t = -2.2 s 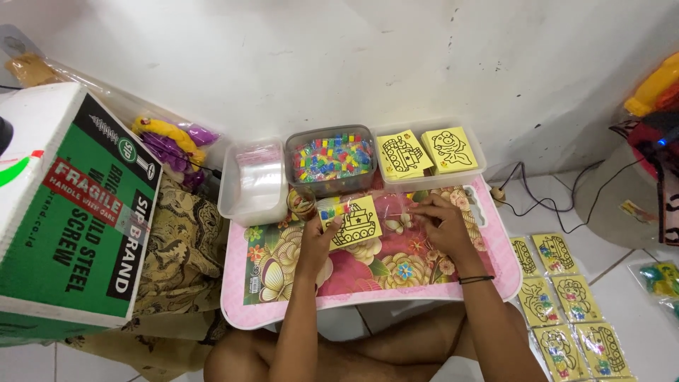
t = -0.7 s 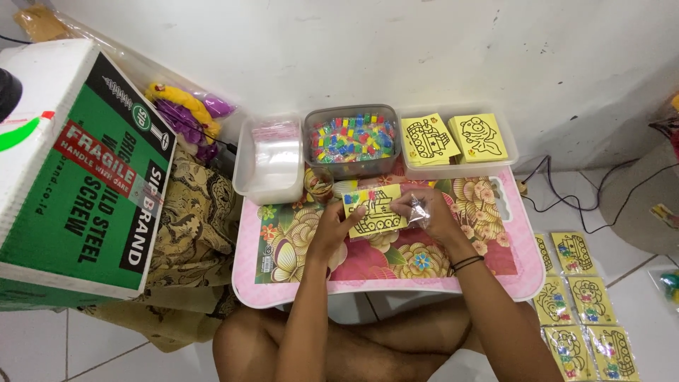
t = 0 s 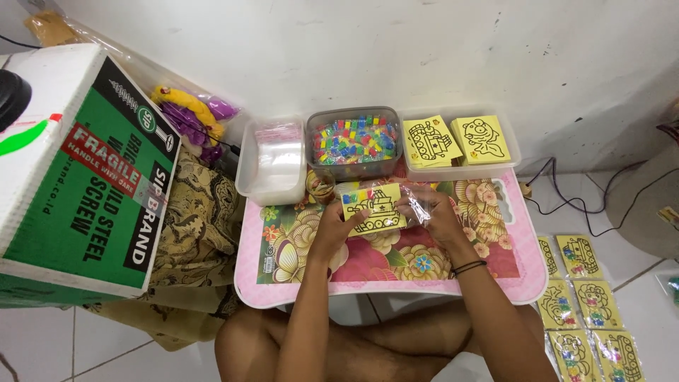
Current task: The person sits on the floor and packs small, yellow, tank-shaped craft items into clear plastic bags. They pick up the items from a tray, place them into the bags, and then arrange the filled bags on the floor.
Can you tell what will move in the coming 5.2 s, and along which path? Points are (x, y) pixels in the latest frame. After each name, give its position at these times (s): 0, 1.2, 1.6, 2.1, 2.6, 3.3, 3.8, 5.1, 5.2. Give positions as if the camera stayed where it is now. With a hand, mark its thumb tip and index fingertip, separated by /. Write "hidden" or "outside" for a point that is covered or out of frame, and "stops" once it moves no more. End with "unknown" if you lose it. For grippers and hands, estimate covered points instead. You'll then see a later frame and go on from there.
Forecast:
left hand: (365, 214)/(367, 207) (369, 205)/(363, 216) (368, 202)/(366, 212) (375, 199)/(354, 217) (370, 199)/(359, 217) (368, 215)/(372, 207) stops
right hand: (395, 209)/(397, 200) (392, 206)/(392, 197) (398, 206)/(396, 197) (393, 208)/(390, 203) (396, 214)/(391, 209) (395, 215)/(390, 204) (392, 213)/(390, 206) (401, 207)/(380, 200) (404, 203)/(380, 204)

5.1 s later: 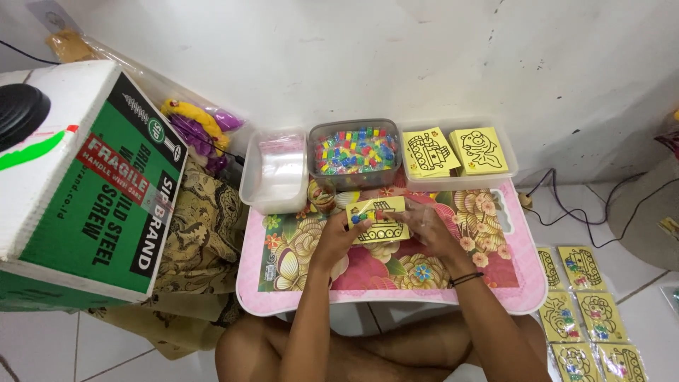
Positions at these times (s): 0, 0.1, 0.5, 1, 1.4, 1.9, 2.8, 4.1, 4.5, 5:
clear bag with yellow picture card and colored pieces: (378, 220) (380, 221) (377, 217) (375, 216) (374, 213) (377, 224) (395, 207) (390, 219) stops
left hand: (367, 221)/(370, 220) (370, 224)/(372, 220) (364, 219)/(368, 214) (366, 220)/(366, 210) (364, 218)/(365, 206) (368, 220)/(369, 228) (397, 218)/(394, 224) (378, 223)/(376, 224) (380, 223)/(377, 226) (383, 224)/(381, 228)
right hand: (400, 220)/(380, 213) (403, 216)/(380, 216) (414, 209)/(389, 212) (416, 210)/(414, 215) (426, 191)/(423, 207) (440, 195)/(407, 186) (405, 216)/(411, 227) (404, 218)/(411, 228) (405, 218)/(411, 228) (411, 210)/(409, 212)

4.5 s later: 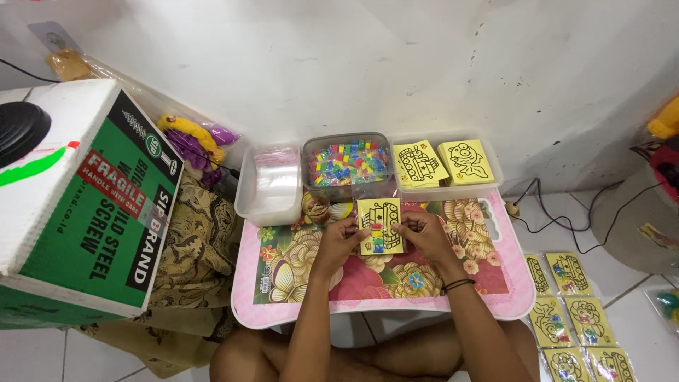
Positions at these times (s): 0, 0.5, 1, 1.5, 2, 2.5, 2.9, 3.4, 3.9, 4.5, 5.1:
clear bag with yellow picture card and colored pieces: (380, 226) (382, 227) (381, 230) (382, 238) (385, 240) (386, 243) (383, 249) (391, 240) (384, 236) (384, 231) (388, 230)
left hand: (371, 230)/(367, 233) (374, 231)/(372, 234) (359, 219)/(354, 206) (363, 228)/(363, 203) (361, 222)/(365, 208) (363, 222)/(367, 224) (361, 221)/(364, 231) (370, 231)/(370, 230) (361, 222)/(364, 233) (358, 222)/(365, 228) (381, 229)/(379, 216)
right hand: (394, 224)/(400, 234) (400, 216)/(398, 219) (398, 219)/(397, 221) (402, 221)/(407, 191) (400, 222)/(397, 206) (402, 215)/(399, 212) (400, 220)/(401, 223) (407, 212)/(407, 216) (410, 206)/(401, 203) (403, 212)/(401, 214) (398, 215)/(401, 213)

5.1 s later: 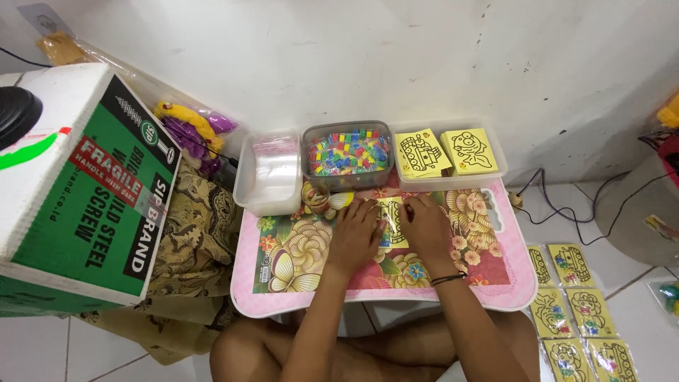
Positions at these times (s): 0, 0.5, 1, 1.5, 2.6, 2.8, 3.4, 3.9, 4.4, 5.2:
clear bag with yellow picture card and colored pieces: (390, 223) (386, 223) (384, 223) (383, 224) (384, 226) (384, 226) (382, 229) (386, 232) (391, 236) (414, 227)
left hand: (383, 222)/(381, 209) (380, 221)/(381, 204) (380, 222)/(379, 199) (380, 222)/(378, 197) (381, 224)/(379, 197) (381, 225)/(378, 202) (376, 223)/(370, 199) (378, 230)/(367, 198) (376, 232)/(358, 195) (365, 230)/(362, 204)
right hand: (401, 208)/(404, 206) (381, 226)/(386, 222) (385, 221)/(383, 206) (386, 225)/(383, 202) (387, 227)/(385, 202) (386, 228)/(384, 205) (386, 231)/(383, 208) (397, 232)/(418, 193) (406, 228)/(430, 190) (431, 219)/(446, 198)

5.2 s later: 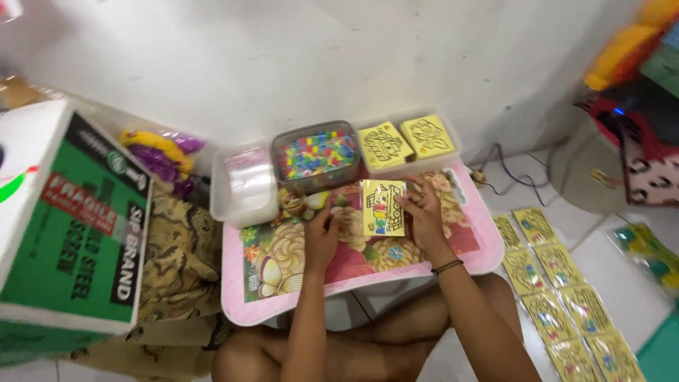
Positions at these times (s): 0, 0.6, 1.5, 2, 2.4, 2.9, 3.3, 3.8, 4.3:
clear bag with yellow picture card and colored pieces: (383, 208) (556, 244) (526, 242) (493, 221) (493, 220) (495, 218) (495, 219) (495, 219) (501, 228)
left hand: (337, 218)/(331, 194) (336, 223)/(344, 208) (334, 223)/(338, 215) stops
right hand: (397, 197)/(408, 176) (579, 237)/(590, 225) (538, 234)/(540, 235) (502, 213)/(505, 214) (503, 214)/(508, 212) (484, 233)/(484, 217) (487, 233)/(485, 221) (484, 229)/(486, 222) (499, 229)/(514, 212)

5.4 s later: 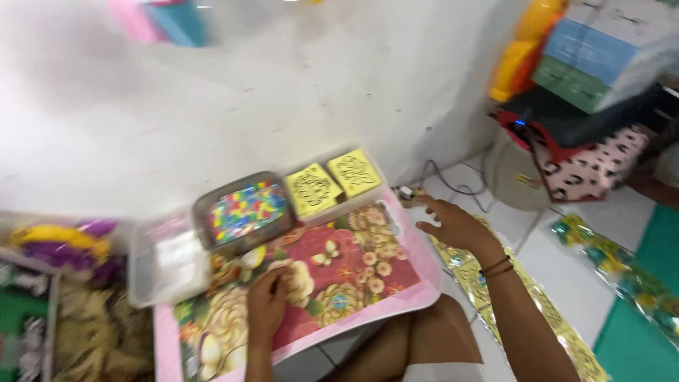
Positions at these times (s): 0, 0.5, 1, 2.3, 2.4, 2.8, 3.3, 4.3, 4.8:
empty clear plastic bag: hidden hidden hidden (174, 256) (176, 237) (282, 246) (296, 254) (303, 259) (295, 268)
left hand: (285, 283)/(289, 270) (273, 291)/(281, 274) (172, 260)/(174, 248) (162, 243)/(168, 236) (166, 235)/(169, 230) (255, 263)/(275, 266) (274, 281)/(286, 274) (274, 271)/(278, 280) (276, 272)/(279, 275)
right hand: (421, 227)/(418, 198) (292, 275)/(288, 253) (284, 269)/(286, 254) (294, 266)/(291, 260) (295, 261)/(292, 254) (342, 234)/(314, 222) (319, 243)/(324, 210) (330, 233)/(328, 233) (313, 253)/(307, 247)

